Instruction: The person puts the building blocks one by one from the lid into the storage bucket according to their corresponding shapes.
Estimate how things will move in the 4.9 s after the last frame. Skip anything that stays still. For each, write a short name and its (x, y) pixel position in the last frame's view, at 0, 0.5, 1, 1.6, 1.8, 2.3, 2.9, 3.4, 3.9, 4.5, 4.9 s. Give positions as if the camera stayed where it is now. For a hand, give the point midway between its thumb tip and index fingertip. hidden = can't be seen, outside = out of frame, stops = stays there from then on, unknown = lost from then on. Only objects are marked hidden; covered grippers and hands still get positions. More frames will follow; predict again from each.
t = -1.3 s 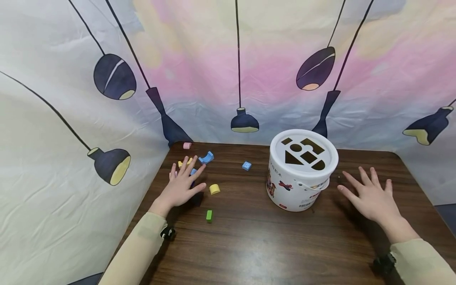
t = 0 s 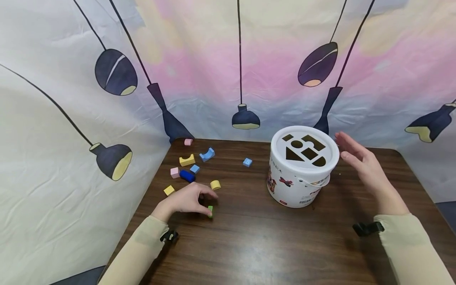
green rectangular block: (210, 211) (210, 211) (210, 211) (210, 210) (213, 207) (222, 190) (245, 158) (267, 138) (281, 133) (286, 133) (286, 134)
left hand: (209, 207) (208, 213) (206, 215) (207, 214) (209, 210) (217, 192) (241, 158) (263, 138) (277, 132) (282, 132) (283, 133)
right hand: (335, 143) (329, 147) (326, 147) stops

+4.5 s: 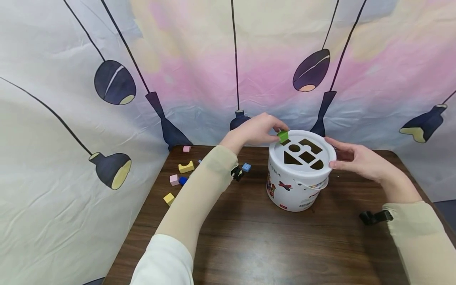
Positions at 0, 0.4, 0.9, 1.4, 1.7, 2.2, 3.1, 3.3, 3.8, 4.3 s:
left hand: (280, 136) (280, 137) (283, 137) (284, 137) (283, 139) (283, 139) (245, 146) (224, 153) (183, 169) (165, 196)

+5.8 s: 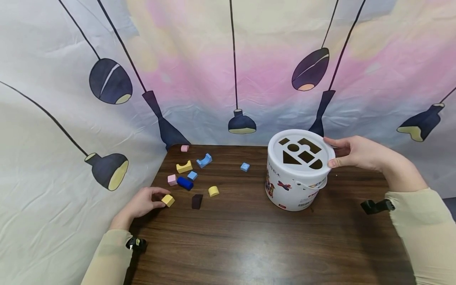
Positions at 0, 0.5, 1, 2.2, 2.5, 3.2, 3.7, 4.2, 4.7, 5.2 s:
yellow cube block: (168, 200) (169, 200) (174, 193) (234, 166) (250, 161) (290, 153) (298, 149) (304, 149) (304, 150) (308, 155)
left hand: (161, 200) (162, 200) (167, 195) (227, 166) (244, 161) (284, 152) (292, 147) (298, 147) (299, 147) (304, 153)

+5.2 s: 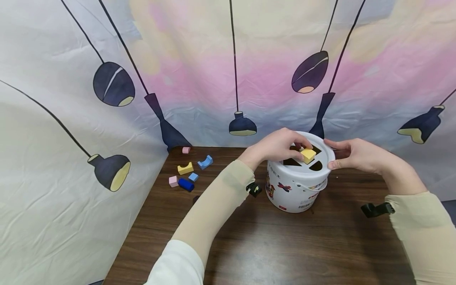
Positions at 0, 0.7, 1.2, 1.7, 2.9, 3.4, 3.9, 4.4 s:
left hand: (303, 154) (301, 155) (299, 154) (276, 153) (180, 170) (168, 176) stops

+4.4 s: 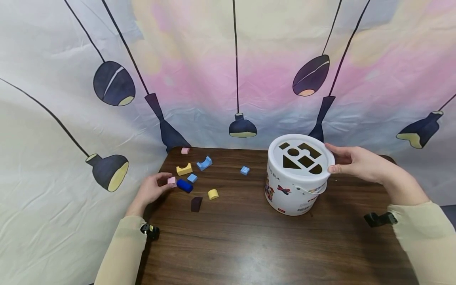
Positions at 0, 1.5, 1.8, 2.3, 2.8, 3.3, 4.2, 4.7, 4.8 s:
pink cube block: (172, 182) (171, 182) (170, 182) (170, 181) (178, 177) (195, 170) (245, 160) (272, 150) (278, 150)
left hand: (167, 180) (165, 182) (164, 182) (163, 181) (170, 176) (188, 170) (239, 159) (267, 151) (273, 150)

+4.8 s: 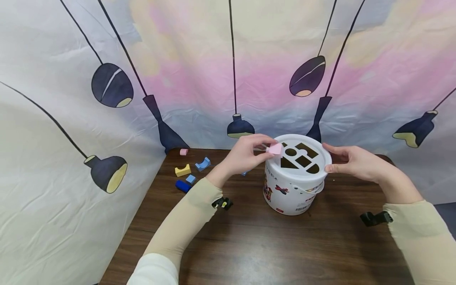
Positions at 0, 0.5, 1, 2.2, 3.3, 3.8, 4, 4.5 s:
pink cube block: (275, 150) (297, 152) (302, 155) (304, 161) hidden hidden hidden hidden
left hand: (271, 150) (291, 150) (298, 152) (300, 159) (291, 156) (279, 155) (274, 156) (256, 158)

